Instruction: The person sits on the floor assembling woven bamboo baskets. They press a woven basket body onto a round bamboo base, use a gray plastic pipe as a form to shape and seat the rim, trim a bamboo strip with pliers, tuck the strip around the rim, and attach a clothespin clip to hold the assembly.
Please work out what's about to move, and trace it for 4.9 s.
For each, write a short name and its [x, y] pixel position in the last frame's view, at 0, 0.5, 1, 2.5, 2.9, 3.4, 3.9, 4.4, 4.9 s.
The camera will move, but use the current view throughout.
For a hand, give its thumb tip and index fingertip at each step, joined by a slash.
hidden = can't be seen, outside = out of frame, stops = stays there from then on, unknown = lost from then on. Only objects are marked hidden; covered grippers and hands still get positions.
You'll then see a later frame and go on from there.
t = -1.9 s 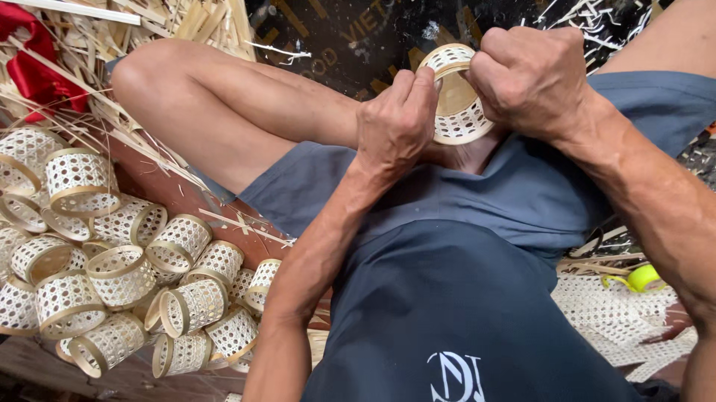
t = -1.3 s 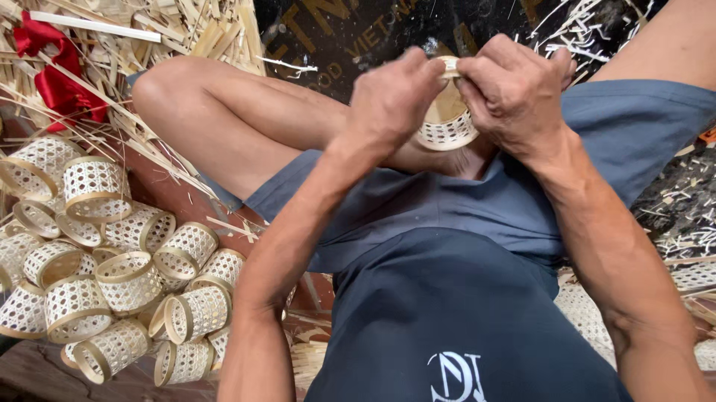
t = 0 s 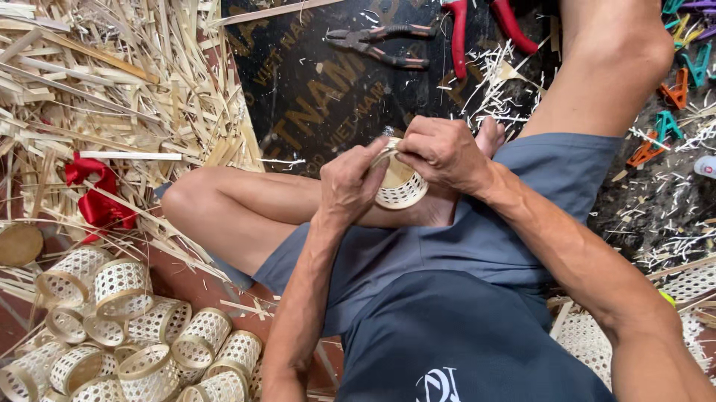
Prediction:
yellow clothespin: hidden hidden hidden [435, 165] [437, 168] [436, 176] [431, 154] [433, 169] [428, 152]
left hand: [384, 159]/[385, 143] [381, 165]/[384, 153] [389, 152]/[389, 142] [390, 159]/[382, 145] [393, 160]/[387, 146] [392, 171]/[381, 148] [382, 169]/[373, 144] [389, 157]/[393, 139] [383, 169]/[382, 151]

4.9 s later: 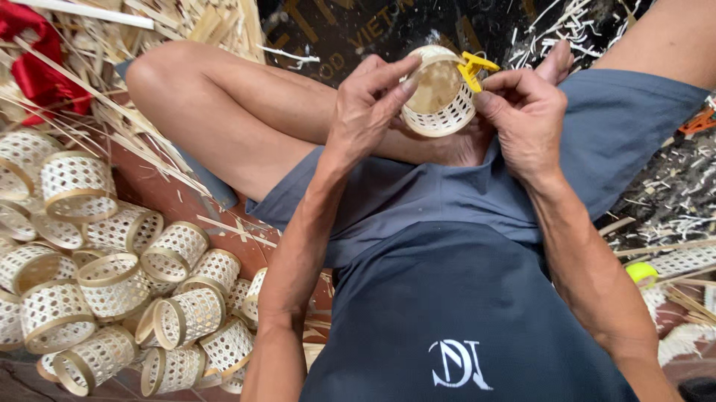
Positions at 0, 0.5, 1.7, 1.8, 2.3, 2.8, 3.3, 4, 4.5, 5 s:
woven bamboo basket: [437, 93] [438, 99] [429, 113] [431, 123] [428, 215] [422, 204] [423, 224] [423, 202] [435, 204] [431, 205]
yellow clothespin: [475, 70] [500, 155] [374, 101] [377, 101] [418, 174] [437, 126] [460, 69] stops
purple clothespin: hidden hidden hidden hidden hidden hidden hidden hidden [448, 168] [432, 170]
left hand: [412, 85]/[415, 61] [419, 169]/[421, 148] [394, 133]/[396, 122] [389, 134]/[393, 123] [412, 197]/[415, 193] [401, 198]/[396, 198] [398, 205]/[396, 202] [404, 191]/[400, 189] [421, 200]/[422, 194] [418, 198]/[419, 194]
right hand: [485, 98]/[488, 91] [479, 128]/[503, 114] [438, 169]/[439, 153] [449, 169]/[452, 153] [420, 174]/[404, 144] [460, 105]/[469, 72] [429, 194]/[432, 181] unknown

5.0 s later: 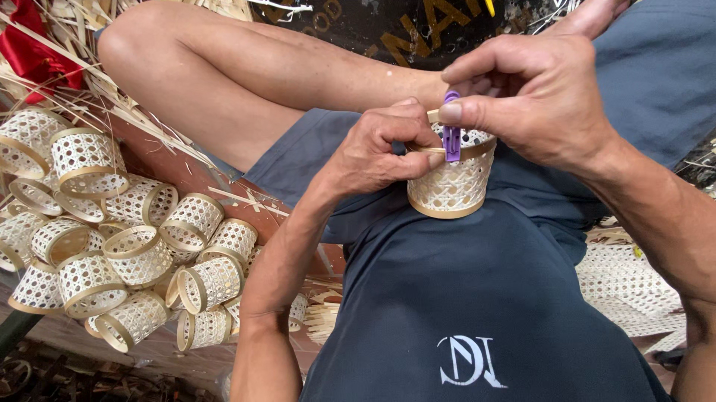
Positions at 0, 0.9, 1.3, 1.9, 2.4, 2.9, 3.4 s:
woven bamboo basket: [450, 170] [439, 173] [444, 183] [462, 150] [515, 109] [551, 119] [535, 118]
purple clothespin: [451, 127] [410, 153] [425, 150] [394, 132] [442, 128] [525, 198] [523, 186]
left hand: [434, 161]/[435, 157] [404, 179]/[408, 171] [413, 176]/[418, 166] [401, 164]/[407, 152] [455, 148]/[459, 137] [494, 182]/[524, 171] [500, 182]/[544, 43]
right hand: [456, 107]/[461, 78] [435, 178]/[420, 115] [420, 151]/[413, 119] unknown

